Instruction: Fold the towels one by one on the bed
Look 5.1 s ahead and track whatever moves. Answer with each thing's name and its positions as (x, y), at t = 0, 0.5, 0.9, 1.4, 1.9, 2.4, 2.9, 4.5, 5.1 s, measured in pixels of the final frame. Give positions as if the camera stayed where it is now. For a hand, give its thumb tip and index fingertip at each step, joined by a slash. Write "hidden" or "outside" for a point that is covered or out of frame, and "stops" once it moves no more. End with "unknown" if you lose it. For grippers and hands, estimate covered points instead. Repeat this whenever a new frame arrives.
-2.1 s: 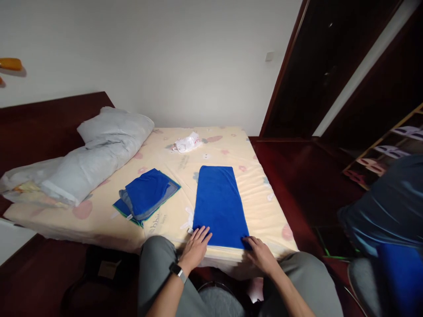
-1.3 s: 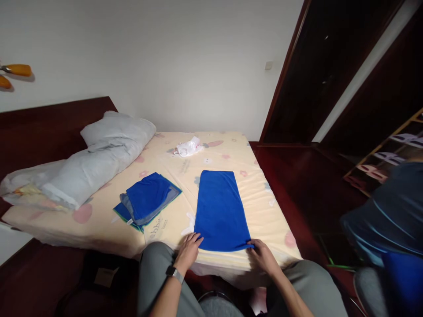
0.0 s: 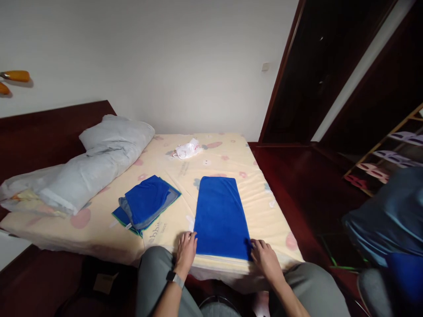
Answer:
blue towel: (221, 215) (220, 214) (221, 210) (222, 218) (221, 212) (223, 221) (222, 219) (223, 226) (223, 221)
left hand: (196, 241)/(198, 235) (194, 251)/(203, 242) (194, 234)/(194, 232) (196, 238)/(197, 233) (196, 239)/(200, 235) (196, 242)/(192, 237) (193, 248)/(200, 238) (191, 241)/(192, 236) (196, 240)/(199, 234)
right hand: (253, 251)/(249, 244) (251, 254)/(246, 244) (251, 237)/(249, 238) (253, 251)/(248, 242) (253, 244)/(249, 239) (253, 244)/(252, 240) (252, 251)/(247, 241) (258, 250)/(254, 242) (251, 244)/(249, 237)

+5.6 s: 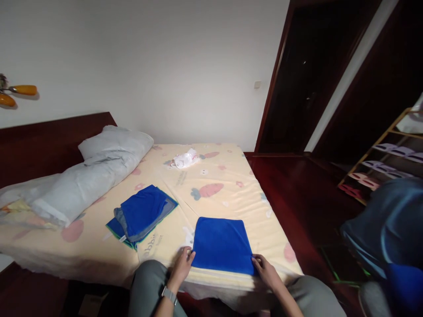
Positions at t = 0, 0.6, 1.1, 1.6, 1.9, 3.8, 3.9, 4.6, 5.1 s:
right hand: (253, 256)/(252, 257) (254, 261)/(255, 261) (257, 275)/(249, 259) (250, 258)/(249, 252) (254, 255)/(253, 254) (254, 256)/(254, 250) (257, 259)/(254, 250) (256, 254)/(255, 251) (254, 268)/(254, 248)

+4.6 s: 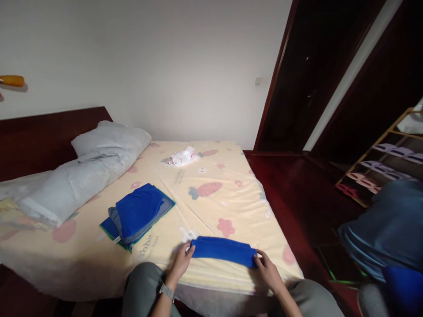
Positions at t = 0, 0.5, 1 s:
right hand: (254, 255)/(253, 252) (252, 270)/(252, 249) (250, 255)/(249, 247)

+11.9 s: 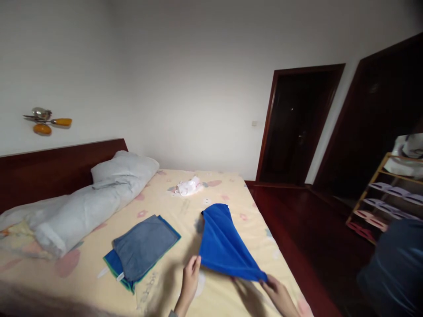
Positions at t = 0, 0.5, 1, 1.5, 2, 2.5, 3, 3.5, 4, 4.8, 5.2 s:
blue towel: (223, 245) (230, 268) (231, 218) (235, 180) (232, 222) (229, 257) stops
left hand: (202, 256)/(205, 261) (197, 298)/(198, 309) (210, 171)/(207, 180) (206, 168)/(207, 174) unknown

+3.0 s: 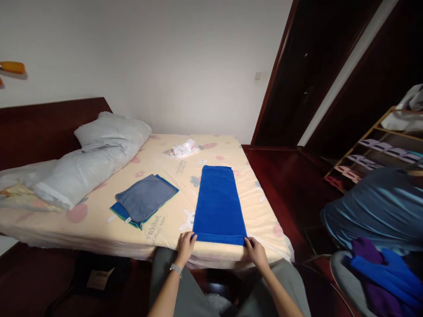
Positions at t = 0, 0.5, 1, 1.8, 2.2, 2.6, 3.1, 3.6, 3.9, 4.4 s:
left hand: (196, 234)/(196, 234) (195, 234)/(196, 235) (194, 234)/(194, 235) (217, 250)/(220, 237) (202, 245)/(205, 231) (193, 243)/(203, 235) (192, 250)/(201, 242) (194, 236)/(195, 234) (194, 242)/(195, 238) (193, 240)/(194, 234)
right hand: (246, 237)/(245, 242) (247, 239)/(247, 243) (245, 238)/(247, 244) (223, 251)/(222, 238) (241, 252)/(236, 238) (249, 252)/(238, 238) (251, 258)/(243, 245) (250, 243)/(247, 241) (251, 249)/(250, 243) (249, 245)/(251, 241)

